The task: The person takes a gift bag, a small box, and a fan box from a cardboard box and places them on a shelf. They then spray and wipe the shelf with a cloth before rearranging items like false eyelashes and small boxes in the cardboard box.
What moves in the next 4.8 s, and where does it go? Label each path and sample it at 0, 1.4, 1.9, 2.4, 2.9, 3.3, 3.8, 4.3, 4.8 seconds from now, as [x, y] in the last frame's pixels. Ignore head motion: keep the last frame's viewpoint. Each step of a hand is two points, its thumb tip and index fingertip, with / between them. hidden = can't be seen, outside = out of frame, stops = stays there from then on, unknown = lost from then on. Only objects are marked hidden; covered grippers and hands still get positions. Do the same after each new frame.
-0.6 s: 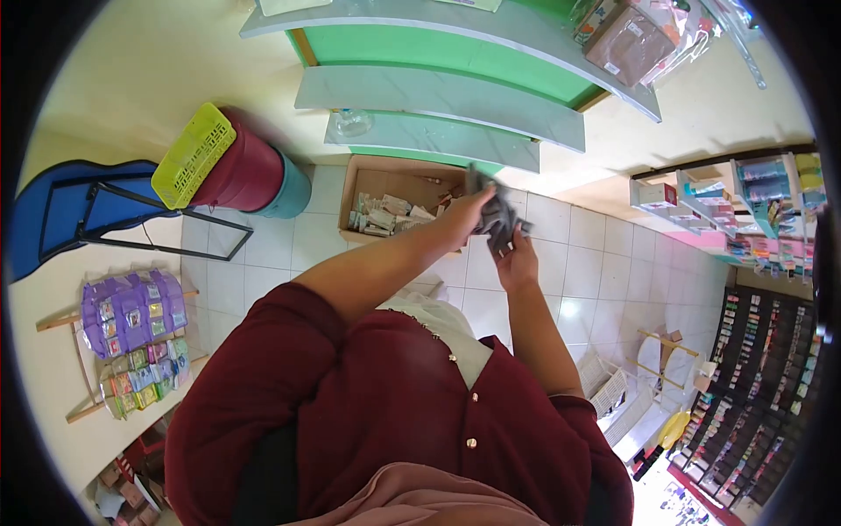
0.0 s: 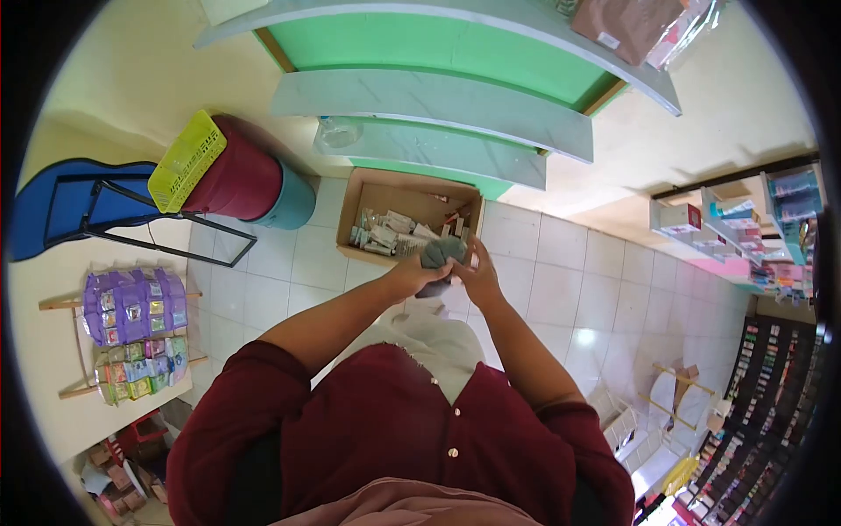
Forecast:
grey cloth: [443, 255] [448, 117] [415, 128] [380, 126] hidden hidden hidden hidden hidden
stack of clear false eyelash packs: [414, 245] [414, 245] [414, 245] [414, 245] [414, 245] [415, 251] [416, 249] [415, 246] [368, 216]
left hand: [452, 270]/[453, 262] [394, 151]/[402, 148] [394, 164]/[401, 147] [388, 230]/[384, 224] [375, 264]/[381, 261] [387, 265]/[383, 260] [410, 254]/[413, 231] [411, 255]/[408, 236] [369, 221]/[359, 212]
right hand: [453, 261]/[466, 247] [474, 243]/[472, 240] [467, 213]/[462, 213] [464, 237]/[460, 240] [430, 251]/[447, 240] [425, 259]/[447, 245] [416, 258]/[424, 239] [419, 242]/[432, 227] [438, 259]/[446, 257]

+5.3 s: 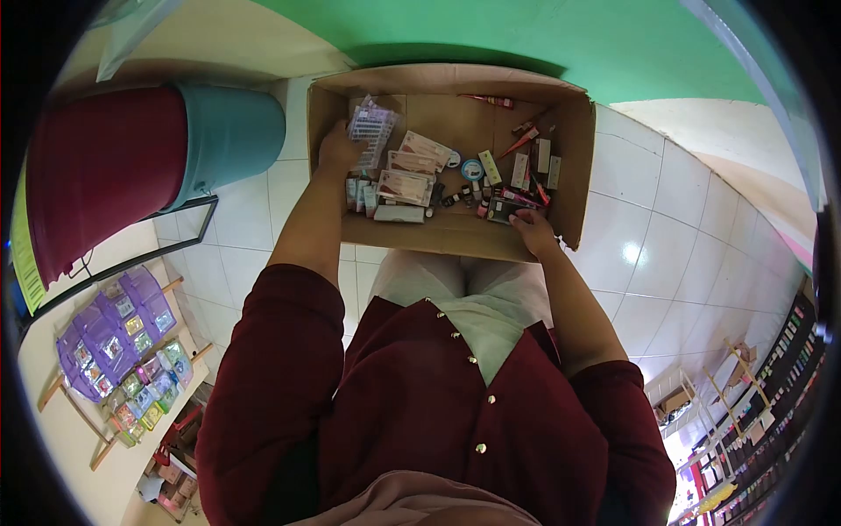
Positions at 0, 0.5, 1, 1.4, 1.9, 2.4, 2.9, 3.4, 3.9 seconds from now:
stack of clear false eyelash packs: [372, 130] [373, 137] [366, 147] stops
small dark eyelash case: [505, 210] [505, 210] [505, 210] [507, 212] [510, 212] [502, 202] [435, 183] [425, 176] [427, 147]
left hand: [366, 144]/[348, 123] [359, 150]/[343, 128] [451, 194]/[445, 178] [494, 216]/[490, 203] [499, 225]/[487, 207] [497, 230]/[483, 206] [426, 206]/[413, 184] [421, 202]/[404, 179] [498, 230]/[500, 211]
right hand: [510, 218]/[519, 214] [508, 221]/[519, 211] [532, 219]/[539, 204] [529, 225]/[536, 212] [520, 220]/[528, 199] [513, 218]/[515, 199] [489, 271]/[476, 247] [481, 281]/[474, 261] [480, 282]/[476, 262]

